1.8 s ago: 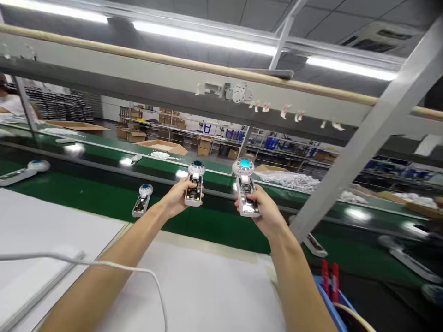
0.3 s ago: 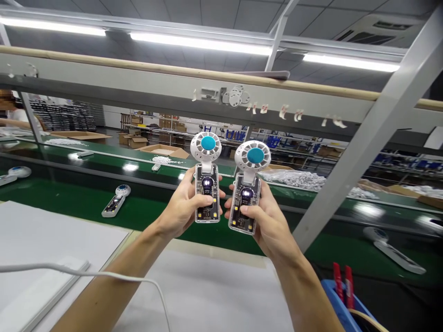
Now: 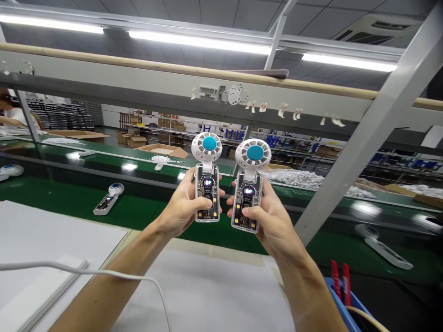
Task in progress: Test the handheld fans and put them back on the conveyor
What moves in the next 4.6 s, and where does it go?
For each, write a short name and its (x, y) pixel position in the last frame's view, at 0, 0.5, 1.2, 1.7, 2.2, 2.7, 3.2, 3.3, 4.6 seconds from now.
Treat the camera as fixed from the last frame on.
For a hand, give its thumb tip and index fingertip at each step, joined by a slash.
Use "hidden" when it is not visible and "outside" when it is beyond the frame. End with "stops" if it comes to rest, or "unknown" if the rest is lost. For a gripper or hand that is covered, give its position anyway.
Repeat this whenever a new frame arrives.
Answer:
white handheld fan with blue center: (207, 177) (207, 180) (203, 189) (165, 182) (163, 178) (205, 189) (196, 215) (187, 212) (97, 201)
white handheld fan with blue center: (249, 184) (246, 188) (249, 185) (285, 197) (340, 214) (247, 195) (240, 216) (237, 219) (210, 221)
white handheld fan with blue center: (219, 216) (219, 216) (219, 216) (219, 216) (219, 216) (219, 216) (219, 216) (219, 216) (187, 212)
white handheld fan with blue center: (383, 245) (383, 245) (383, 245) (383, 245) (383, 245) (383, 245) (383, 245) (383, 245) (274, 218)
left hand: (217, 202)/(211, 174) (216, 199)/(214, 178) (221, 192)/(213, 183) (185, 175)/(178, 177) (194, 180)/(186, 182) (204, 194)/(197, 182) (193, 206)/(188, 200) (187, 205)/(180, 204) (185, 215)/(181, 214)
right hand: (240, 206)/(246, 172) (241, 204)/(238, 178) (244, 196)/(243, 178) unknown

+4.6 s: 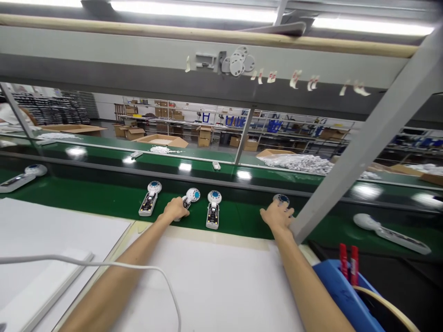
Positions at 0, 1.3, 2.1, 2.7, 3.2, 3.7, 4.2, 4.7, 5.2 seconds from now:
white handheld fan with blue center: (188, 201) (201, 163) (203, 156) (210, 158) (210, 157) (206, 156) (206, 158) (212, 164) (213, 164)
white handheld fan with blue center: (281, 203) (241, 208) (263, 163) (270, 166) (263, 166) (261, 165) stops
left hand: (188, 204)/(184, 204) (206, 177)/(198, 155) (212, 180)/(199, 147) (215, 184)/(204, 147) (220, 185)/(205, 147) (218, 182)/(205, 147) (217, 183)/(206, 149) (224, 186)/(214, 154) (224, 187)/(213, 153)
right hand: (264, 209)/(275, 202) (241, 210)/(244, 212) (247, 181)/(257, 157) (253, 186)/(260, 152) (250, 190)/(255, 154) (249, 190)/(260, 149) stops

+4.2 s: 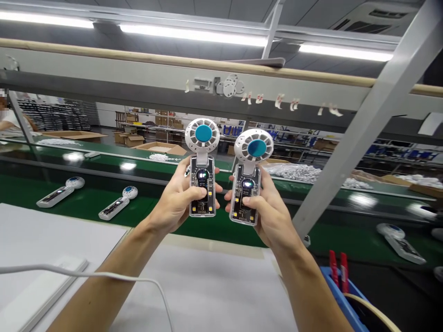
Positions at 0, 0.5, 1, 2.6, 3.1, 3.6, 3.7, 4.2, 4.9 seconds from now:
white handheld fan with blue center: (202, 168) (207, 174) (208, 174) (138, 179) (217, 184) hidden hidden (194, 188) (166, 202)
white handheld fan with blue center: (248, 176) (247, 179) (248, 177) (255, 192) (247, 206) (235, 214) (240, 217) (180, 217) (180, 217)
white handheld fan with blue center: (306, 241) (306, 241) (306, 241) (306, 241) (306, 241) (306, 241) (306, 241) (306, 241) (175, 211)
left hand: (212, 190)/(203, 160) (217, 194)/(210, 164) (218, 195)/(209, 163) (183, 171)/(176, 176) (203, 193)/(194, 186) (201, 197)/(193, 191) (198, 198)/(194, 194) (209, 201)/(205, 187) (181, 206)/(173, 206)
right hand: (241, 196)/(250, 162) (242, 195)/(250, 161) (242, 195)/(251, 162) (250, 195)/(247, 191) (237, 204)/(240, 194) (236, 215)/(238, 213) (236, 210)/(236, 210) (213, 167)/(209, 180) (185, 192)/(186, 188)

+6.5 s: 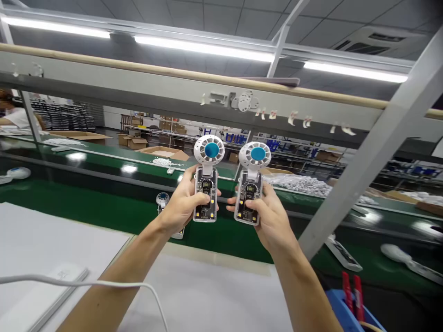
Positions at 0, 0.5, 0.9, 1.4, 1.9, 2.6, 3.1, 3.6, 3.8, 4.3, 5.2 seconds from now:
white handheld fan with blue center: (207, 178) (246, 182) (246, 185) hidden hidden hidden (196, 200) (133, 177) (140, 180) (209, 212) (182, 212)
white handheld fan with blue center: (251, 183) (294, 191) (274, 192) (274, 193) (277, 193) (270, 218) (288, 218) (305, 218) (311, 218) (238, 223) (216, 225)
left hand: (215, 196)/(205, 167) (224, 201)/(209, 165) (223, 201)/(210, 165) (228, 209)/(213, 167) (225, 202)/(216, 169) (225, 190)/(217, 184) (194, 184)/(191, 181) (164, 166)/(155, 173) (165, 165)/(158, 175) (206, 205)/(199, 201) (182, 211)/(175, 204)
right hand: (244, 198)/(246, 180) (249, 207)/(252, 177) (245, 208)/(248, 175) (244, 207)/(245, 178) (248, 205)/(248, 175) (250, 194)/(243, 194) unknown

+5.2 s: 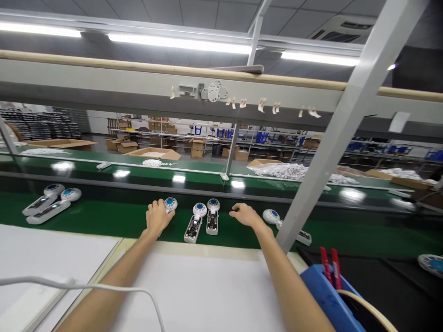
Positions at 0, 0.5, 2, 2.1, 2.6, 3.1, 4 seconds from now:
white handheld fan with blue center: (166, 209) (15, 202) stops
white handheld fan with blue center: (213, 216) (205, 215) (197, 177) (197, 176) (200, 175) (198, 171) (197, 172)
white handheld fan with blue center: (284, 226) (284, 226) (235, 210) (234, 197) (232, 173) stops
left hand: (172, 210)/(165, 204) (206, 216)/(199, 217) (204, 185)/(200, 172) (204, 186)/(199, 169) (208, 192)/(199, 166) (208, 190)/(197, 162) (208, 189)/(197, 163)
right hand: (231, 212)/(232, 209) (248, 209)/(251, 204) (232, 215)/(237, 211) (229, 200)/(231, 200) (230, 189)/(233, 172) (229, 192)/(236, 168) (230, 192)/(242, 160)

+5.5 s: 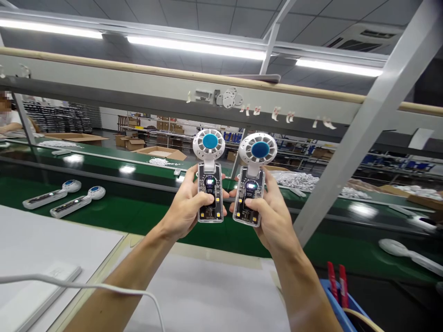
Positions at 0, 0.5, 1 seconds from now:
white handheld fan with blue center: (210, 175) (198, 187) (149, 178)
white handheld fan with blue center: (252, 178) (268, 193) (287, 211)
left hand: (220, 195)/(210, 169) (202, 188)/(199, 185) (174, 165)/(166, 172)

